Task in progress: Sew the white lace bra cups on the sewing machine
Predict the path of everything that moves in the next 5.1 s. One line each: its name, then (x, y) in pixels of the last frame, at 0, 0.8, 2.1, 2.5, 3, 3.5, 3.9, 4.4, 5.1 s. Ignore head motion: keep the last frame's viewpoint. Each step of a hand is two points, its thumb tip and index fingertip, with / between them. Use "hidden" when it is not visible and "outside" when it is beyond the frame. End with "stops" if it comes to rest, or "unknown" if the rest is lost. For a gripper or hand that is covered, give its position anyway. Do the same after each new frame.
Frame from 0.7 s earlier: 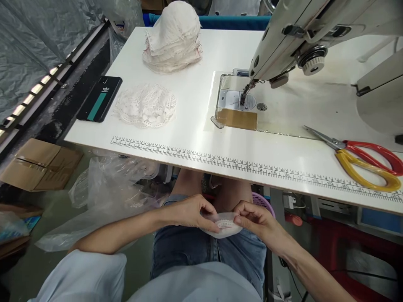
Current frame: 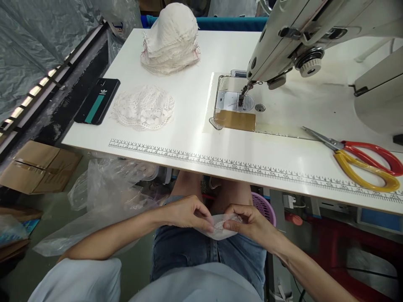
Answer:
white lace bra cup with sheer lining: (222, 227) (217, 227) (218, 224) (218, 224) (217, 225) (215, 226) stops
left hand: (217, 230)/(215, 230) (204, 228)/(210, 228) (218, 234)/(213, 227) (216, 227)/(212, 225) (220, 230)/(216, 226) (217, 229)/(214, 225) (215, 228)/(212, 224) (214, 227)/(210, 224) (214, 225)/(209, 223)
right hand: (222, 224)/(224, 225) (226, 221)/(228, 224) (220, 225)/(221, 226) (224, 233)/(224, 227) (221, 228)/(223, 228) (221, 226)/(221, 229) (222, 228)/(224, 228) (230, 224)/(227, 222) (227, 227)/(224, 224)

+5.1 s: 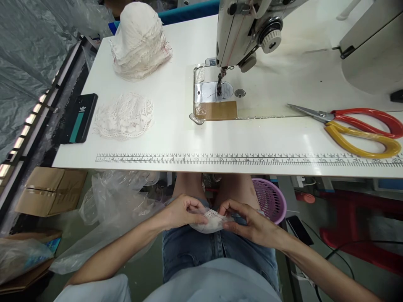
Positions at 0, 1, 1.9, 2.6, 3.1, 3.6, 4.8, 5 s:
white lace bra cup with sheer lining: (210, 222) (206, 219) (185, 238) (195, 225) (221, 215) (219, 208) (234, 228) (234, 222)
left hand: (211, 222)/(208, 220) (207, 214)/(206, 213) (197, 219)/(204, 200) (206, 197)/(204, 203) (219, 212)/(213, 209) (224, 210)/(218, 209) (240, 225)/(230, 223) (241, 221)/(231, 219)
right hand: (223, 222)/(222, 219) (223, 220)/(218, 223) (206, 240)/(199, 241) (209, 208)/(210, 201) (224, 207)/(224, 217) (232, 202)/(227, 204) (253, 209)/(251, 218) (286, 208)/(266, 201)

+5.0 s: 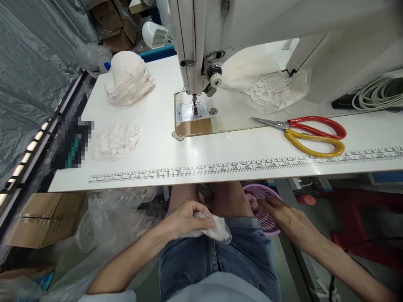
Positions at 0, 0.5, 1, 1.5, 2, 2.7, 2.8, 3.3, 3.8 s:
left hand: (222, 228)/(216, 227) (223, 219)/(217, 221) (221, 219)/(219, 223) (217, 219)/(219, 223) (216, 219)/(215, 223) (218, 219)/(215, 219) (218, 220)/(215, 219) (220, 223)/(217, 222) (215, 216)/(212, 216)
right hand: (271, 212)/(253, 207) (222, 215)/(226, 222) (229, 211)/(219, 210) (244, 212)/(247, 221) (245, 219)/(251, 229) (226, 226)/(228, 232) (230, 229)/(230, 234) (222, 226)/(226, 226) (216, 218)/(225, 222)

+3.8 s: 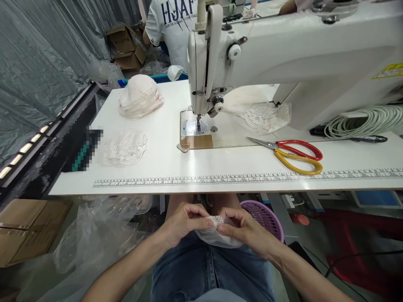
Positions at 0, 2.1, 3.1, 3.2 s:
white lace bra cup with sheer lining: (216, 232) (191, 132) (189, 125) (188, 125)
left hand: (216, 224)/(213, 224) (184, 129)/(192, 130) (189, 145)/(191, 147) (189, 146)/(190, 148)
right hand: (216, 225)/(224, 231) (205, 140)/(197, 135) (206, 145)/(198, 138) (205, 144)/(197, 138)

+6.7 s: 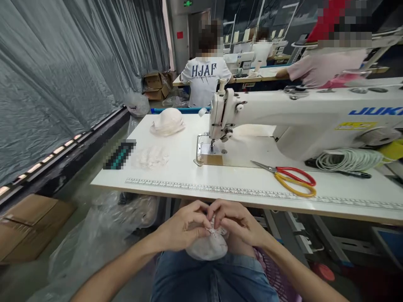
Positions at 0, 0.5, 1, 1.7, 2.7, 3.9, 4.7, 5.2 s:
white lace bra cup with sheer lining: (207, 243) (198, 241) (208, 234) (218, 233) (193, 227) (195, 237) (200, 238) (196, 214)
white lace bra cup with sheer lining: (213, 240) (203, 236) (213, 230) (221, 227) (191, 218) hidden hidden hidden
left hand: (213, 229)/(216, 234) (203, 232)/(206, 240) (208, 225)/(210, 225) (216, 236)/(212, 245) (198, 228)/(197, 222) (194, 228)/(194, 231) (194, 234)/(189, 238) (200, 217)/(200, 222)
right hand: (221, 219)/(216, 230) (211, 238)/(203, 235) (214, 235)/(212, 242) (222, 227)/(225, 235) (198, 221)/(202, 223) (205, 238)/(205, 235) (201, 232)/(206, 234) (199, 224)/(194, 221)

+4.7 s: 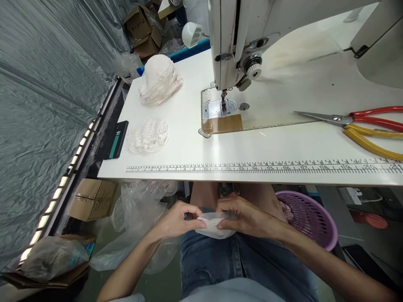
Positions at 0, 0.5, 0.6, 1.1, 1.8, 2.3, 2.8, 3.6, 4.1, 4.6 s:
white lace bra cup with sheer lining: (215, 226) (208, 201) (209, 201) (215, 224) (226, 221) (234, 222) (238, 219) (233, 221) (234, 220) (233, 225)
left hand: (208, 223)/(204, 225) (212, 208)/(214, 210) (206, 210)/(211, 211) (217, 224)/(212, 219) (217, 226)/(218, 217) (227, 221)/(228, 213) (229, 237)/(224, 231) (217, 221)/(225, 209) (220, 223)/(223, 229) (221, 234)/(229, 225)
right hand: (217, 219)/(223, 221) (213, 211)/(207, 207) (216, 208)/(211, 213) (223, 223)/(222, 224) (231, 217)/(232, 222) (239, 217)/(245, 225) (242, 211)/(243, 217) (244, 212)/(245, 216) (244, 212)/(245, 215) (241, 218)/(240, 220)

